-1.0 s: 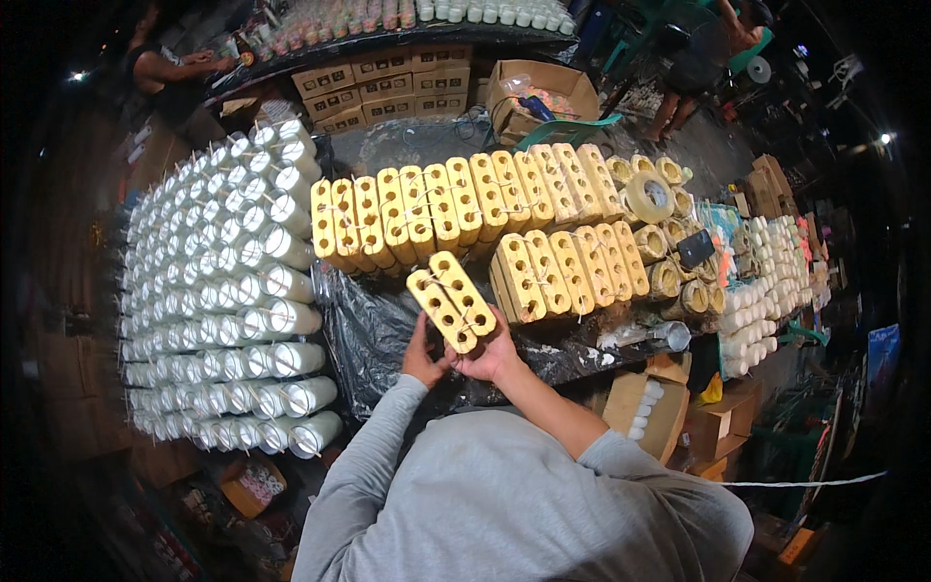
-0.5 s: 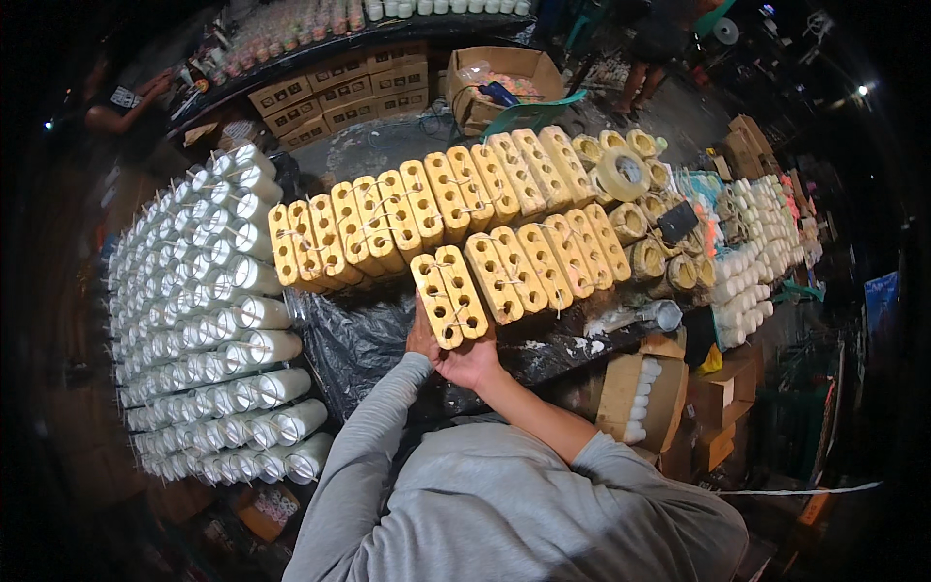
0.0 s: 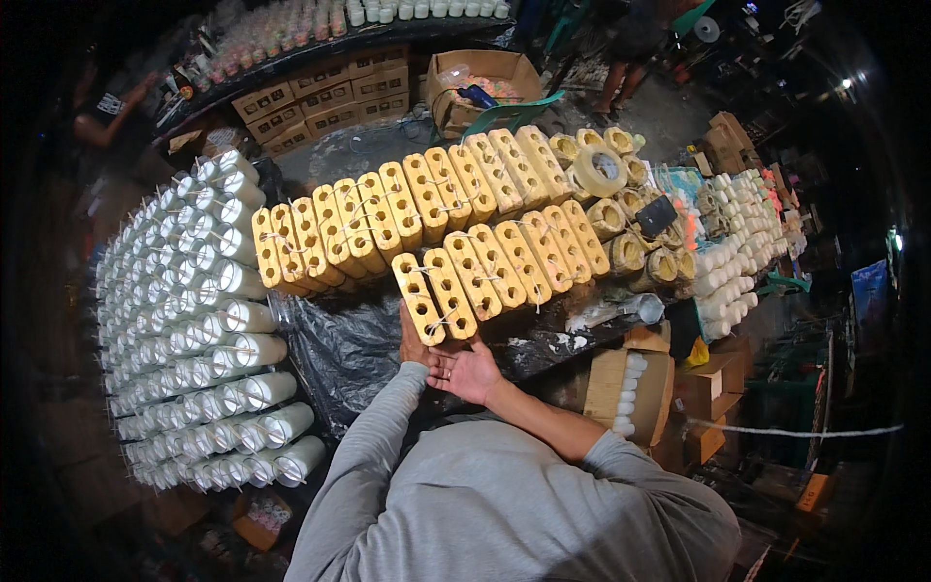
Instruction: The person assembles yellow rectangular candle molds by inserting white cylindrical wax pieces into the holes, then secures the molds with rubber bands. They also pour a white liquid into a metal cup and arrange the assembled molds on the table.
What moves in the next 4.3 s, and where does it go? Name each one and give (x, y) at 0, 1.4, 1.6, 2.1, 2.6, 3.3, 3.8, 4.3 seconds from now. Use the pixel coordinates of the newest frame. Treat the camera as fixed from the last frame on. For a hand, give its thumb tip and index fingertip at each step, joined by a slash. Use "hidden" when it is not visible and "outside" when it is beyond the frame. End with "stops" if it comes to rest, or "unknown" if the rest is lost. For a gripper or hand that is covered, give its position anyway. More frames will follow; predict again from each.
tied pair of yellow candle molds: (433, 297) (421, 321) (405, 337) (320, 362) (301, 350) (308, 350) (307, 343) (295, 341)
row of six yellow candle molds: (527, 259) (517, 290) (504, 306) (427, 326) (405, 313) (412, 312) (414, 312) (403, 310)
left hand: (438, 328)/(404, 302) (401, 353)/(405, 334) (395, 380)/(400, 360) (339, 411)/(333, 392) (304, 371)/(311, 353) (366, 386)/(326, 373) (353, 376)/(329, 364) (358, 388)/(312, 377)
right hand: (472, 328)/(432, 352) (586, 274)/(566, 271) (576, 283)/(556, 281) (513, 291)/(491, 294) (499, 286)/(481, 282) (463, 361)/(478, 323) (482, 328)/(477, 319) (454, 353)/(472, 321)

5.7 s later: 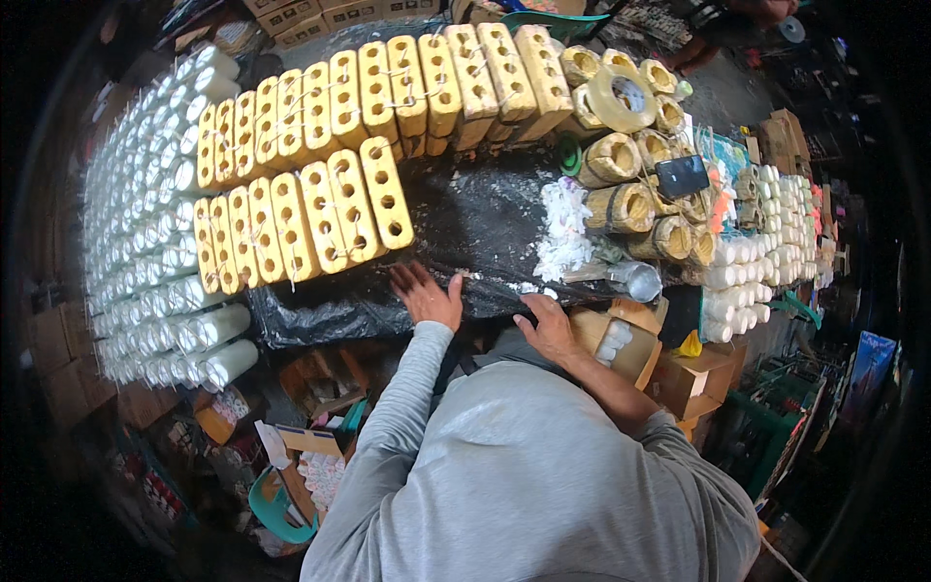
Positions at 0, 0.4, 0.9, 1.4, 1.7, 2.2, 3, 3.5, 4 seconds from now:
left hand: (469, 281)/(424, 261) (502, 202)/(461, 179) (526, 206)/(503, 173) (523, 193)/(493, 166) (527, 216)/(518, 182) (561, 211)/(555, 179) (475, 286)/(453, 248) (463, 329)/(474, 292) (473, 368)/(493, 338)
right hand: (519, 318)/(524, 298) (535, 337)/(539, 322) (543, 357)/(548, 346) (541, 355)/(546, 346) (541, 354)/(545, 346) (541, 354)/(544, 348) (521, 382)/(525, 380) (474, 432)/(470, 432) (463, 443)/(464, 438)

